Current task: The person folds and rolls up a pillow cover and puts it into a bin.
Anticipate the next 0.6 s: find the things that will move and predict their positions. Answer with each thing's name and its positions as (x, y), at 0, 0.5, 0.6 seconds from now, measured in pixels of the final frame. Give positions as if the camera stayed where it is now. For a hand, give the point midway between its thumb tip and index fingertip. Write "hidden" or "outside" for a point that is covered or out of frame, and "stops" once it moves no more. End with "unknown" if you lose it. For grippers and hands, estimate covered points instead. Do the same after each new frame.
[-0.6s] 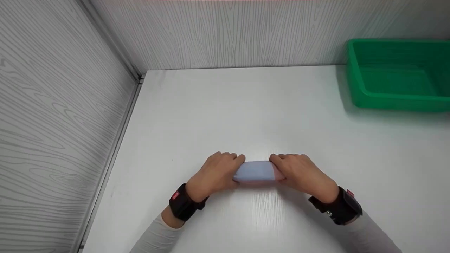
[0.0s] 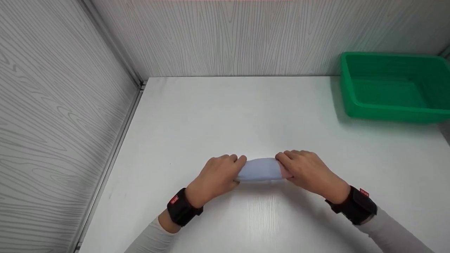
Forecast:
rolled light blue and pink pillow cover: (261, 170) (280, 148) (286, 145)
left hand: (235, 167) (253, 145) (257, 142)
right hand: (281, 164) (295, 148) (299, 146)

